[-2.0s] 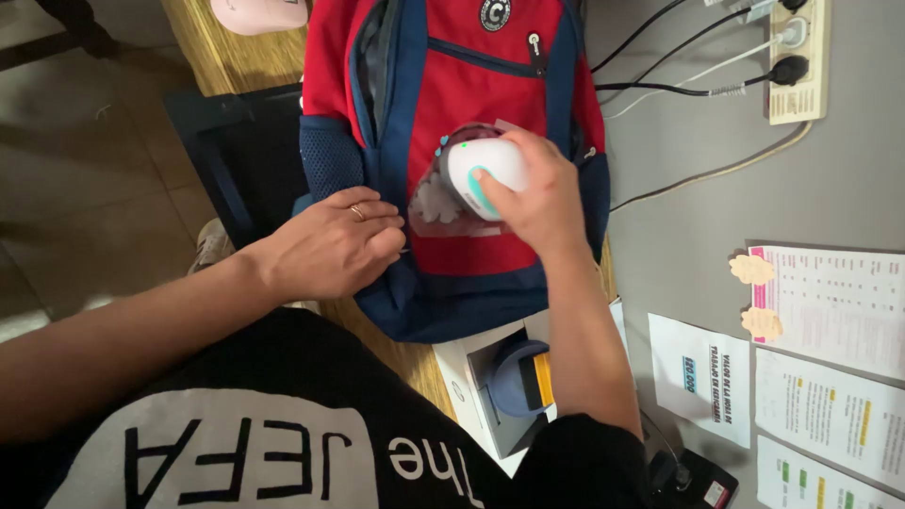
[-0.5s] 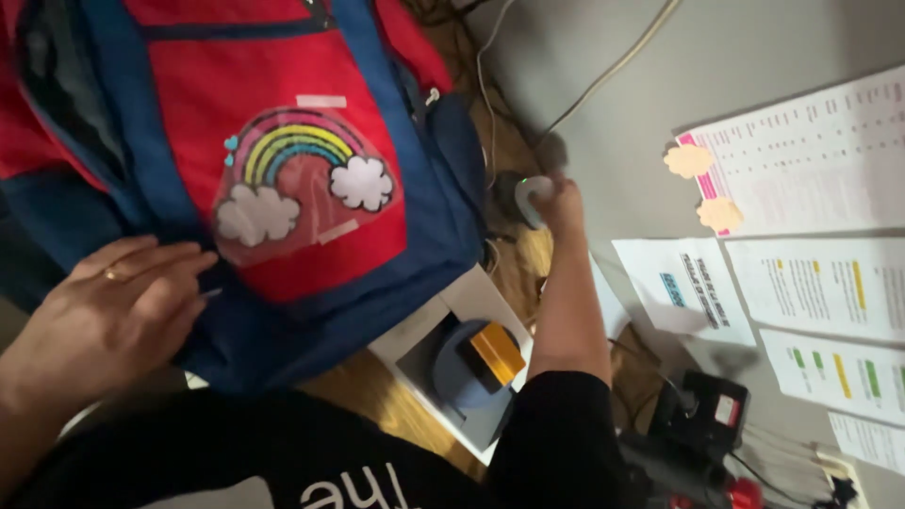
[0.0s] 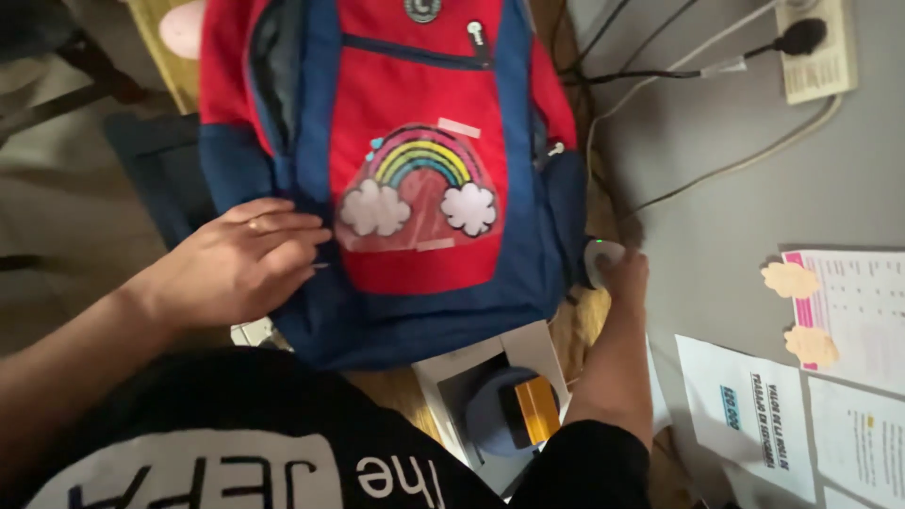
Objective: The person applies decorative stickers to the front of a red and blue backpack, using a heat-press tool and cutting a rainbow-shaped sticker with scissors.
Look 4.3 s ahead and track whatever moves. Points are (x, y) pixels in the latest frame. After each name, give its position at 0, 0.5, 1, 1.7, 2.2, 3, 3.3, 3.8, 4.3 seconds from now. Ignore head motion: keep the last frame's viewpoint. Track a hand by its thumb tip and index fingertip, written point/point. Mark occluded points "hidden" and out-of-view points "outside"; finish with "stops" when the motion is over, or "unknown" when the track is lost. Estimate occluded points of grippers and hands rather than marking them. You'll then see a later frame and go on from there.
clear transfer film: (417, 188) (417, 188) (417, 188) (417, 188) (417, 188) (432, 173) (428, 181) (441, 182) (441, 183)
right hand: (598, 257)/(625, 251) (490, 203)/(494, 178) (376, 175)/(376, 157) (356, 159)/(358, 156) (354, 157)/(360, 161) (355, 226)/(358, 223) (405, 195)/(402, 196) (436, 194)/(437, 198) (436, 187)/(437, 194)

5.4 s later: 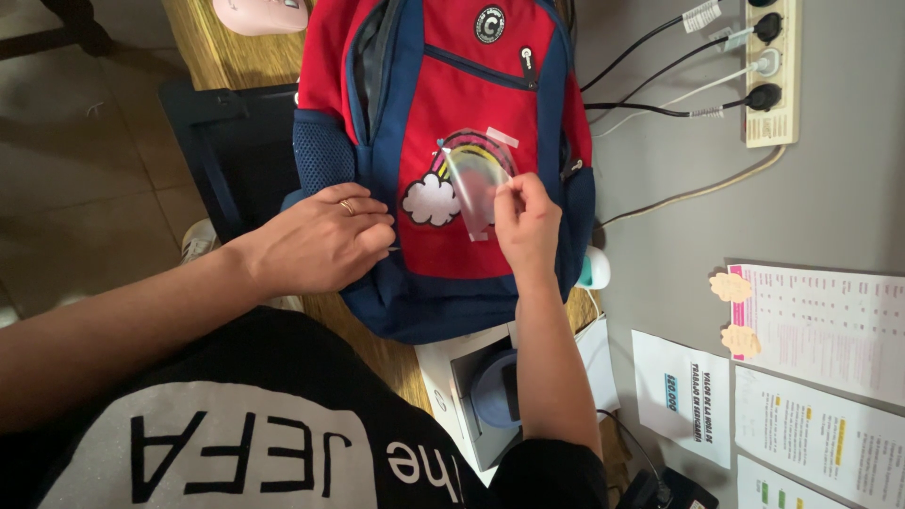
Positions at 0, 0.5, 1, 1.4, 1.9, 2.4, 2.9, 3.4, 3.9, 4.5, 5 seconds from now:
clear transfer film: (477, 180) (479, 180) (481, 180) (483, 180) (485, 180) (488, 180) (495, 179) (501, 178) (509, 178) (517, 176) (523, 176)
right hand: (502, 187)/(502, 194) (507, 184)/(505, 191) (510, 183)/(508, 192) (514, 181)/(513, 188) (517, 182)/(515, 188) (524, 183)/(522, 189) (535, 183)/(533, 190) (545, 181)/(543, 187) (551, 183)/(549, 188) (566, 188)/(558, 195) (574, 194)/(568, 198)

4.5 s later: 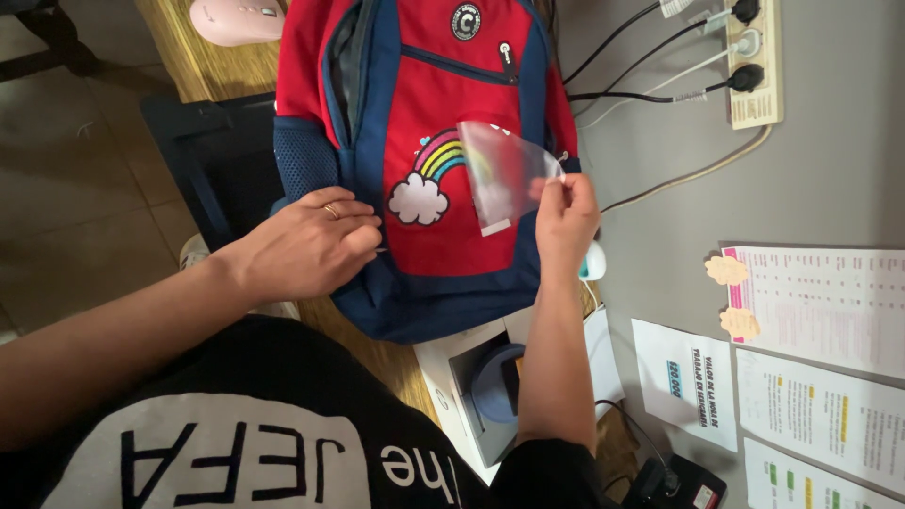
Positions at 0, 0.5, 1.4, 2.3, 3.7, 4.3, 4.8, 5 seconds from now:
clear transfer film: (503, 171) (509, 171) (519, 173) (524, 172) (546, 172) (562, 173) (585, 171) (621, 166)
right hand: (552, 180)/(545, 187) (561, 185)/(555, 190) (573, 190)/(566, 192) (579, 192)/(574, 196) (607, 197)/(601, 198) (630, 197)/(621, 198) (656, 191)/(649, 193) (690, 193)/(682, 197)

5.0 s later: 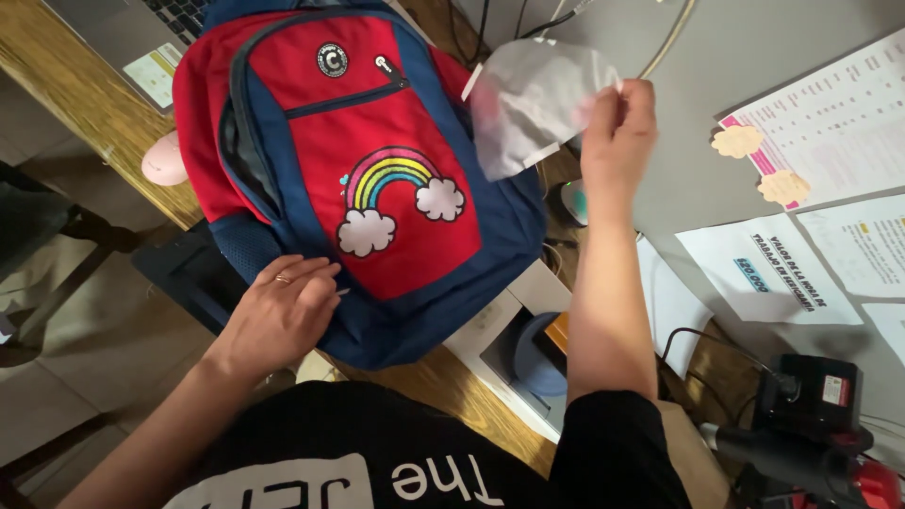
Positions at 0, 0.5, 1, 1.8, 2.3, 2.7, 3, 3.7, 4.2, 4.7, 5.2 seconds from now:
clear transfer film: (534, 103) (600, 107) (654, 223) (639, 382) (626, 399) (601, 380) (560, 361) (406, 508) outside (411, 478) (409, 507)
small strip of tape: (344, 291) (402, 224) (390, 147) (428, 407) (413, 358) (412, 356) hidden hidden hidden hidden hidden
left hand: (338, 295)/(329, 289) (410, 225)/(397, 210) (391, 153)/(383, 145) (426, 400)/(432, 399) (406, 353)/(410, 353) (406, 342)/(408, 335) (459, 409)/(467, 404) outside/(372, 465) outside/(350, 506) (380, 506)/(383, 468) outside/(360, 500)
right hand: (613, 93)/(609, 101) (666, 156)/(662, 158) (727, 289)/(731, 285) (719, 401)/(727, 400) (707, 427)/(718, 423) (685, 396)/(695, 385) (643, 380)/(650, 369) outside outside/(456, 493) (471, 489)/(485, 460) (455, 459)/(476, 429)

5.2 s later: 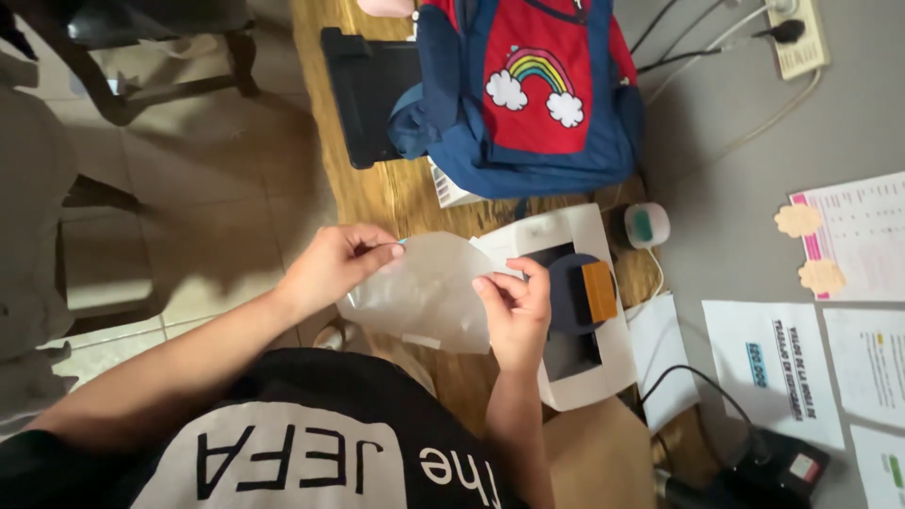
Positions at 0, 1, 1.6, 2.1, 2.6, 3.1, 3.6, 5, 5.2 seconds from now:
clear transfer film: (427, 290) (396, 296) (371, 309) (343, 335) outside outside outside outside outside
left hand: (396, 256)/(399, 255) (344, 281)/(348, 261) (323, 281)/(309, 280) (240, 344)/(219, 296) outside/(81, 505) outside outside outside outside
right hand: (479, 282)/(509, 265) (451, 273)/(496, 271) (409, 308)/(450, 323) (409, 303)/(455, 306) outside outside outside outside outside

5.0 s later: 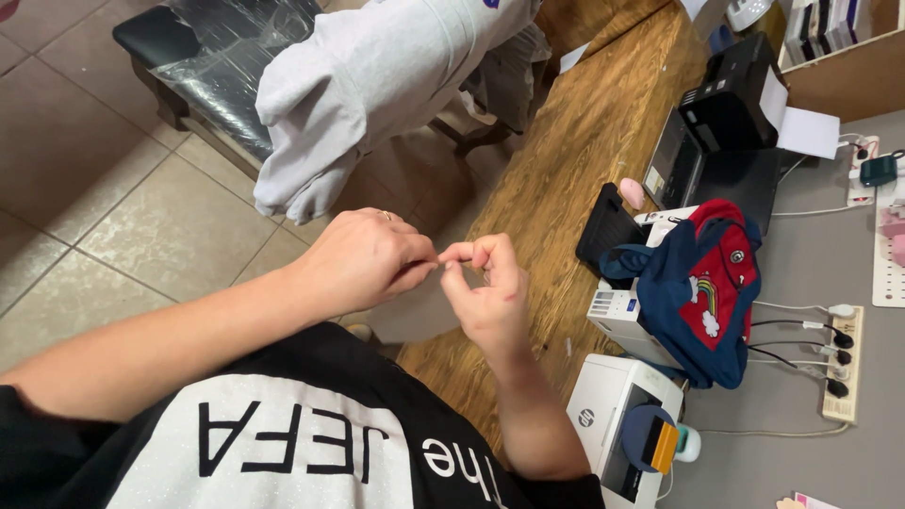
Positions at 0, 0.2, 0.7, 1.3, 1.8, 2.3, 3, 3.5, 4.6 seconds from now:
clear transfer film: (414, 307) (412, 308) (405, 310) (408, 303) (403, 311) (397, 313) (393, 287) (381, 259) (372, 223)
left hand: (429, 264)/(406, 270) (429, 264)/(406, 269) (424, 259)/(402, 262) (421, 261)/(401, 266) (416, 266)/(396, 269) (413, 266)/(393, 268) (389, 240)/(373, 242) (384, 220)/(367, 220) (347, 175)/(332, 192)
right hand: (451, 261)/(475, 272) (449, 261)/(478, 271) (442, 258)/(468, 266) (447, 260)/(475, 268) (444, 265)/(473, 269) (441, 264)/(468, 268) (475, 240)/(498, 236) (398, 204)/(421, 195) (366, 155)/(382, 139)

